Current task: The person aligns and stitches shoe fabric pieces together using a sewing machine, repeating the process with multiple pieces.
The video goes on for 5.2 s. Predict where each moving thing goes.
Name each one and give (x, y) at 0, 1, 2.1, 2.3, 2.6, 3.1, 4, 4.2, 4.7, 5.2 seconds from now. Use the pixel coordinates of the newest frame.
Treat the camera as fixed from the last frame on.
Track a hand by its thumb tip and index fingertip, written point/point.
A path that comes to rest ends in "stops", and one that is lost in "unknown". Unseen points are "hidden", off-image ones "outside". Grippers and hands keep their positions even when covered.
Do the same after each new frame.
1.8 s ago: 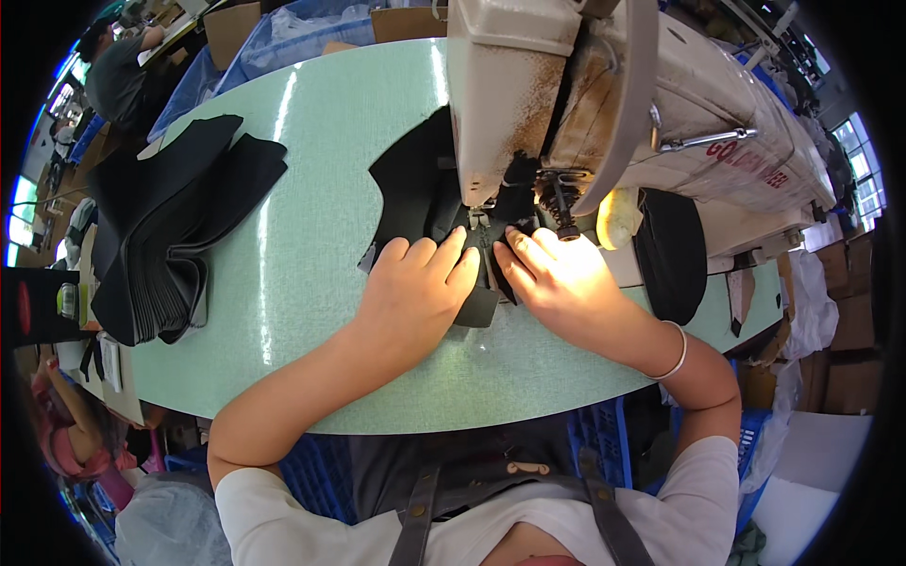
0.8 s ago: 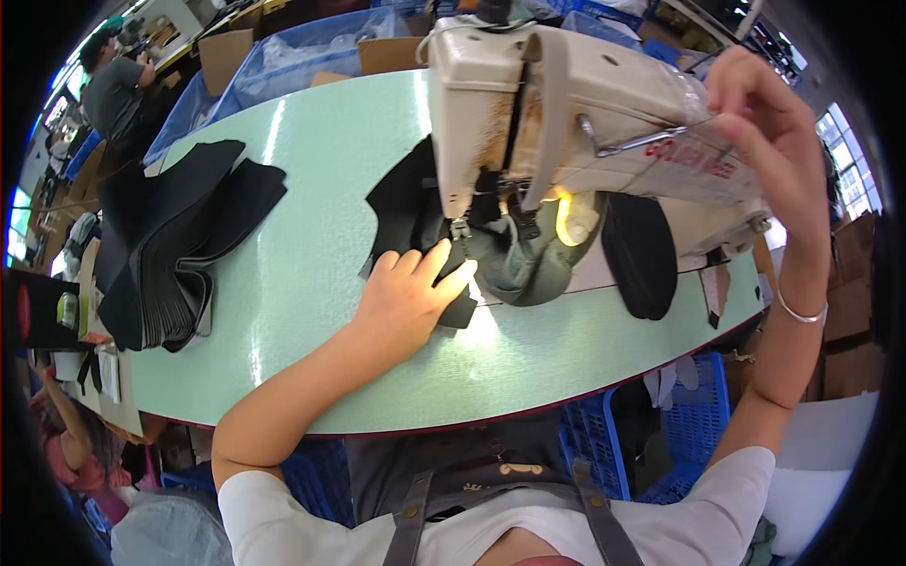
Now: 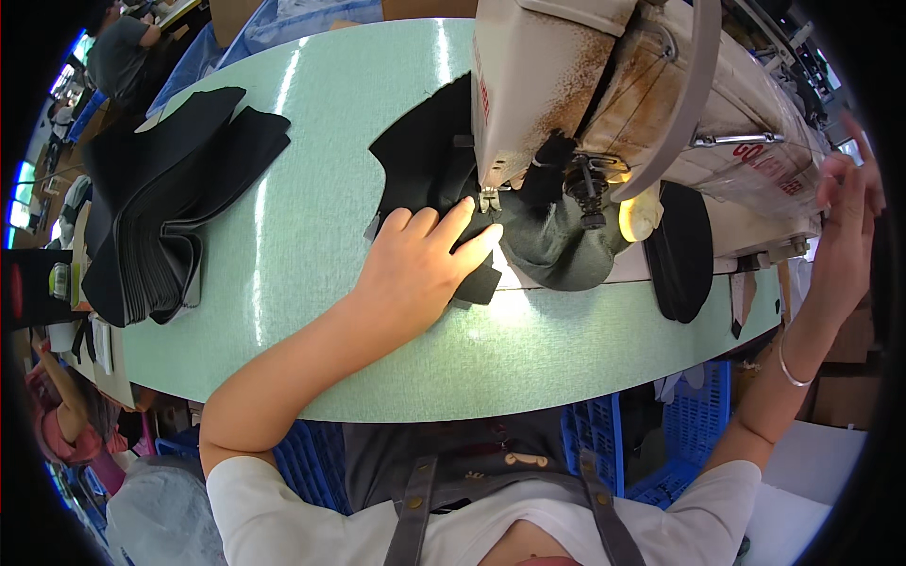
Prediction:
stitched black fabric shoe upper: (464, 205) (452, 187) (453, 195) (451, 193) (448, 189) (441, 179) (444, 158) (437, 154) (448, 167) (446, 165)
left hand: (447, 261)/(488, 233) (434, 260)/(465, 217) (442, 300)/(473, 273) (438, 296)/(469, 272) (440, 281)/(475, 260) (449, 277)/(470, 264) (450, 255)/(472, 245) (445, 255)/(466, 245) (444, 255)/(467, 244) (453, 244)/(468, 232)
right hand: (851, 157)/(831, 134) (541, 254)/(507, 219) (538, 282)/(513, 258) (538, 276)/(511, 248) (531, 272)/(509, 236) (524, 272)/(510, 235) (528, 262)/(503, 226) (576, 243)/(566, 205) (545, 272)/(514, 243) (518, 278)/(502, 241)

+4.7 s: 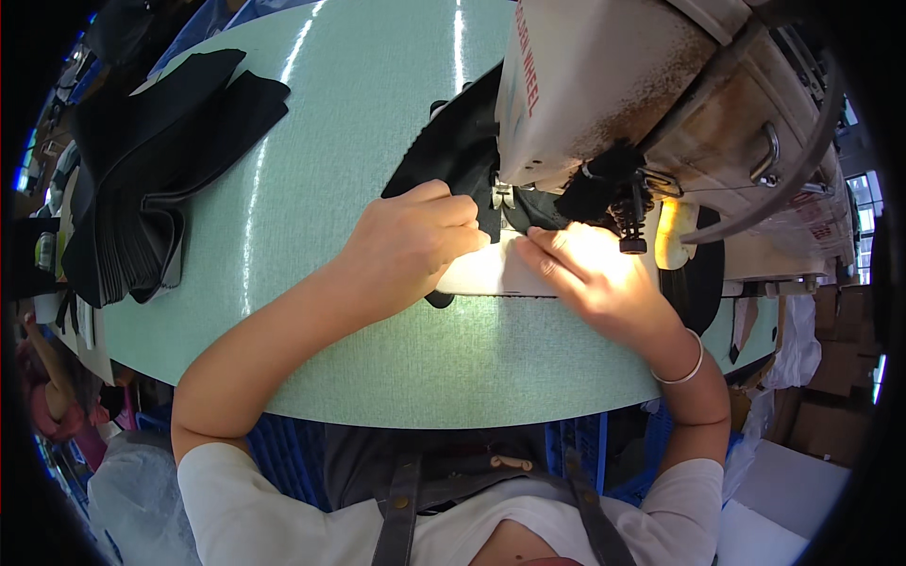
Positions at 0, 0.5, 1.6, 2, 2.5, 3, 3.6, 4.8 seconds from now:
stitched black fabric shoe upper: (464, 153) (462, 151) (465, 127) (466, 142) (470, 144) (475, 156) (483, 168) (472, 124)
left hand: (450, 248)/(476, 240) (461, 237)/(479, 226) (426, 240)/(430, 241) (456, 265)/(456, 267) (467, 263)/(465, 266) (440, 260)/(464, 247) (457, 273)/(484, 256) (468, 234)/(477, 193)
right hand: (556, 278)/(528, 244) (527, 281)/(515, 241) (554, 239)/(536, 216) (545, 254)/(522, 225) (546, 257)/(524, 222) (577, 270)/(550, 244) (543, 273)/(529, 240) (542, 234)/(517, 190)

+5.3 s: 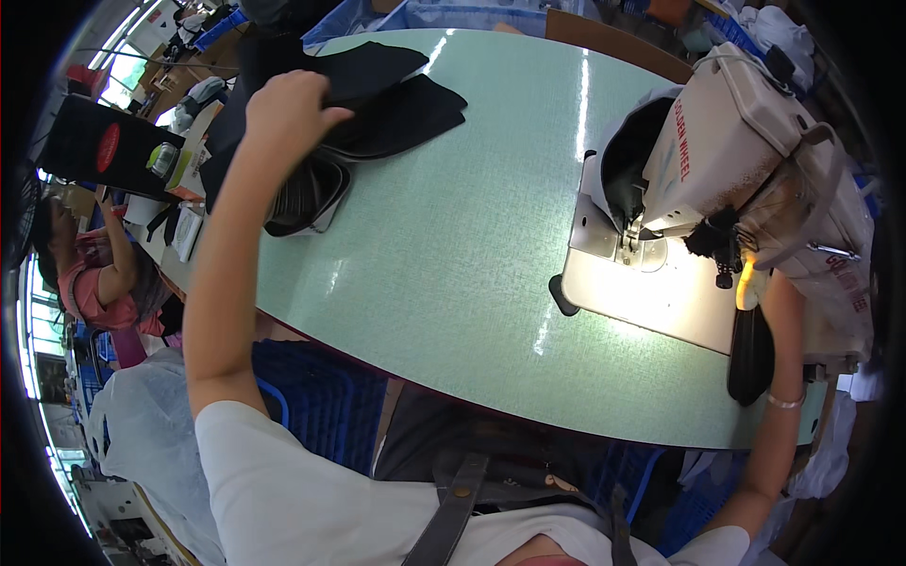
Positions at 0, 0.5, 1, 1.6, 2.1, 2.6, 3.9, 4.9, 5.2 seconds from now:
large black fabric upper panel: (304, 88) (313, 33) (453, 270) (507, 346) (516, 342) (517, 342) (531, 333) (532, 273) (540, 257)
black oval fabric sole piece: hidden hidden hidden (688, 316) (710, 329) (713, 329) (690, 342) (624, 352) (632, 335)
left hand: (340, 108)/(318, 100) (266, 45)/(255, 56) (513, 316)/(533, 277) (563, 357)/(598, 276) (574, 362)/(604, 274) (577, 359)/(607, 275) (571, 366)/(612, 261) (567, 343)/(612, 268) (578, 324)/(619, 252)
right hand: (769, 267)/(775, 247) (762, 232)/(765, 222) (767, 243)/(772, 234) (672, 305)/(656, 267) (653, 315)/(641, 276) (643, 316)/(634, 274) (655, 299)/(640, 267) (636, 310)/(632, 278) (640, 301)/(635, 261)

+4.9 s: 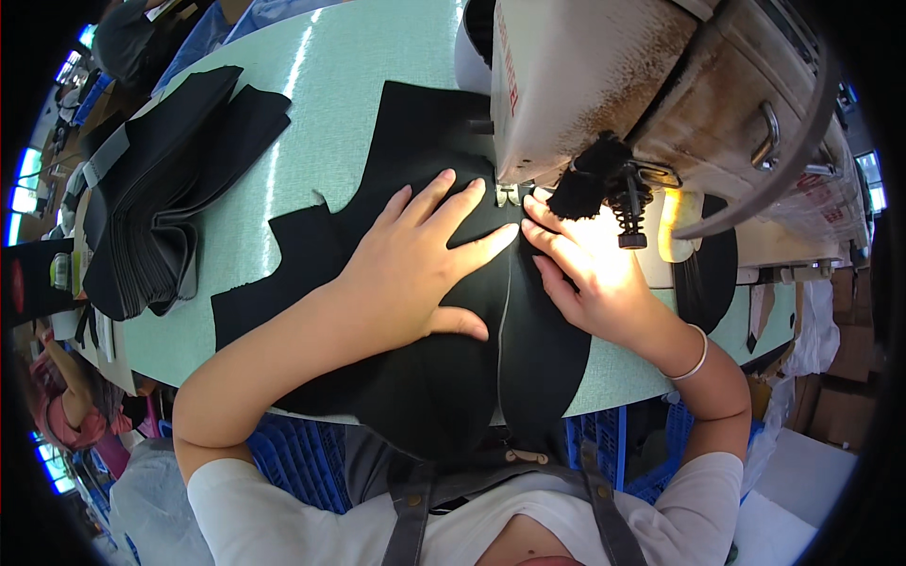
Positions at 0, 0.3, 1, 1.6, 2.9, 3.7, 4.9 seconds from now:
large black fabric upper panel: (403, 269) (403, 249) (390, 220) (380, 197) (352, 186) stops
black oval fabric sole piece: (545, 318) (549, 297) (556, 276) (551, 252) (561, 226) (560, 229) (544, 257)
left hand: (474, 328)/(501, 230) (480, 305)/(504, 210) (477, 318)/(503, 224) (472, 314)/(503, 225) (698, 18)/(637, 62) outside/(656, 68) (596, 113)/(592, 41)
right hand: (548, 266)/(531, 232) (550, 254)/(530, 213) (545, 241)/(528, 196) (530, 237)/(520, 178) (563, 348)/(560, 315) (563, 345)/(559, 314) (505, 312)/(504, 305)

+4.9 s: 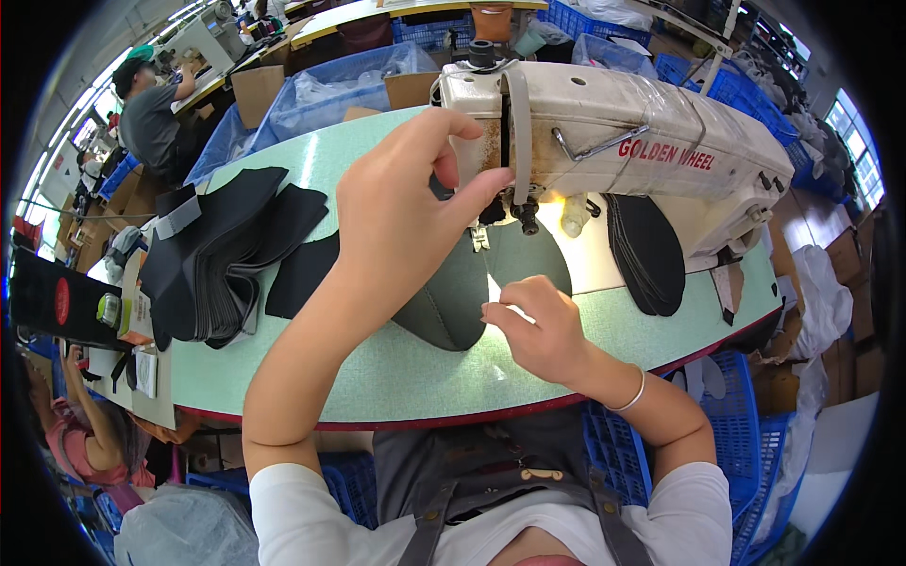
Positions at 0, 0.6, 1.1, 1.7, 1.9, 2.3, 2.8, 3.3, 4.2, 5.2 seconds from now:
small thread snips: (587, 208) (587, 208) (587, 208) (587, 208) (587, 208) (587, 208) (587, 208) (574, 222) (551, 245) (513, 251)
left hand: (489, 172)/(475, 140) (491, 151)/(474, 140) (481, 282)/(500, 266) (454, 240)/(465, 233) (454, 239)/(465, 231) (454, 248)/(464, 233) (459, 255)/(469, 241) (491, 317)/(499, 300) (458, 266)/(460, 258) (462, 267)/(461, 260)
right hand: (489, 320)/(487, 313) (482, 260)/(478, 265) (506, 363)/(505, 375) (499, 236)/(494, 237) (490, 242)/(488, 239) (500, 250)/(503, 256) (474, 260)/(472, 272) (543, 315)/(544, 327) (566, 257)/(577, 236) (520, 266)/(537, 253)

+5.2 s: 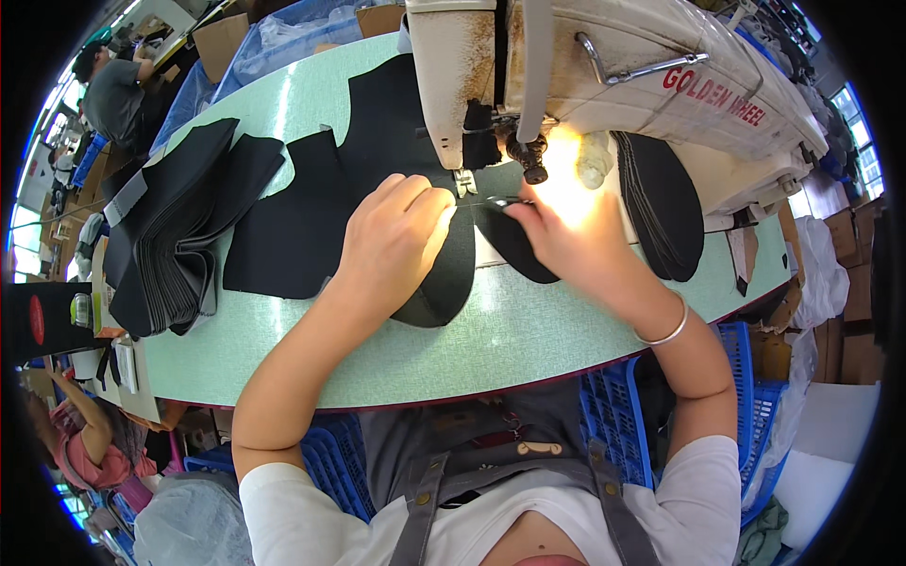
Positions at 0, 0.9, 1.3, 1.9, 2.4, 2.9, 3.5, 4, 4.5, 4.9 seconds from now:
left hand: (444, 216)/(442, 210) (449, 201)/(436, 207) (447, 196)/(435, 205) (450, 186)/(446, 183) (442, 186)/(436, 181) (439, 195)/(433, 195) stops
right hand: (514, 214)/(536, 199) (554, 166)/(548, 145) (553, 167)/(548, 145) (522, 181)/(526, 166) (496, 182)/(498, 163) (494, 184)/(494, 171) stops

